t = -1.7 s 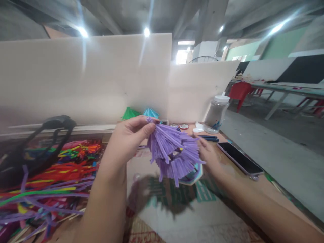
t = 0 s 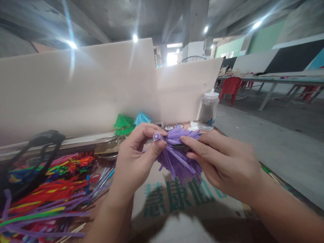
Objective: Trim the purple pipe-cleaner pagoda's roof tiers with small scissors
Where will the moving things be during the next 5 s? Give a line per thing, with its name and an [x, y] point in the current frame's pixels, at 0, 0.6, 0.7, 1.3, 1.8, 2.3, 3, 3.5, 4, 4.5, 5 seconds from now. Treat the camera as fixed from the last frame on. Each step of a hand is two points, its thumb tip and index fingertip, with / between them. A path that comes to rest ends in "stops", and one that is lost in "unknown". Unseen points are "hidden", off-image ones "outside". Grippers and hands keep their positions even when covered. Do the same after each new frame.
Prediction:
purple pipe-cleaner pagoda: [179, 155] [173, 156] [172, 156] [168, 156] stops
left hand: [167, 138]/[166, 140] [155, 133]/[155, 135] [154, 132]/[154, 135] [147, 130]/[148, 130] stops

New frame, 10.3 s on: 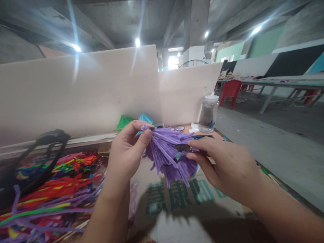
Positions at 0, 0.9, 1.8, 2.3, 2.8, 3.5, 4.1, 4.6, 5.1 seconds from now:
purple pipe-cleaner pagoda: [169, 153] [163, 148] [169, 200] [162, 196] [168, 198] [172, 198] [175, 198] [177, 198] [179, 198]
small dark scissors: [188, 148] [192, 157] [183, 159] [188, 187] [196, 196] [196, 197] [190, 197] [190, 191] [191, 191]
left hand: [151, 129]/[150, 131] [143, 126]/[143, 126] [157, 165]/[159, 162] [143, 176]/[143, 169] [148, 180]/[150, 177] [149, 179]/[153, 175] [156, 184]/[161, 182] [158, 185]/[162, 184] [160, 187]/[163, 185]
right hand: [191, 155]/[189, 147] [197, 161]/[189, 152] [187, 164]/[183, 152] [189, 197]/[182, 181] [197, 202]/[189, 192] [198, 207]/[187, 177] [192, 202]/[184, 189] [192, 197]/[190, 188] [193, 198]/[191, 190]

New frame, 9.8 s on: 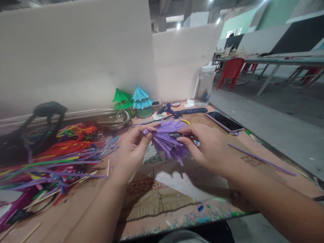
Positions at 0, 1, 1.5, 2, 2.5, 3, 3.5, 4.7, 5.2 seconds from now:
purple pipe-cleaner pagoda: [170, 140] [170, 140] [170, 139] [169, 140] [170, 140] [170, 139] [169, 140] [163, 138] [163, 138]
left hand: [153, 132]/[156, 133] [154, 132]/[157, 132] [154, 132]/[156, 133] [154, 132]/[157, 133] [154, 132]/[157, 133] [154, 132]/[157, 133] [154, 132]/[157, 133] [147, 128]/[148, 125] [154, 130]/[148, 121]

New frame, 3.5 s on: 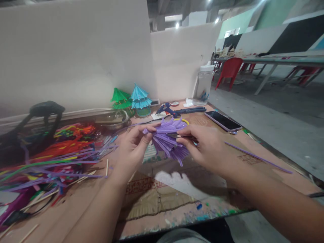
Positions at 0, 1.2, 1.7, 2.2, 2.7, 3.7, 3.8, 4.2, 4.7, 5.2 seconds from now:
purple pipe-cleaner pagoda: [169, 139] [162, 138] [162, 137] [162, 136] [162, 139] [161, 140] [161, 140] [160, 140] [158, 139] [163, 144]
small dark scissors: [179, 136] [179, 138] [179, 134] [180, 136] [179, 132] [176, 138] [175, 139] [181, 133] [181, 141] [183, 144]
left hand: [153, 131]/[156, 132] [146, 127]/[147, 124] [153, 130]/[148, 121] [151, 130]/[150, 120] [142, 126]/[146, 123] [143, 126]/[147, 126] [142, 126]/[146, 126] [142, 124]/[146, 121] [138, 123]/[141, 121] [145, 126]/[147, 124]
right hand: [180, 139]/[179, 137] [179, 142]/[173, 134] [179, 139]/[176, 130] [177, 142]/[175, 132] [180, 136]/[177, 130] [179, 142]/[174, 137] [178, 143]/[174, 136] [179, 139]/[176, 130] [178, 147]/[174, 137] [185, 145]/[178, 143]

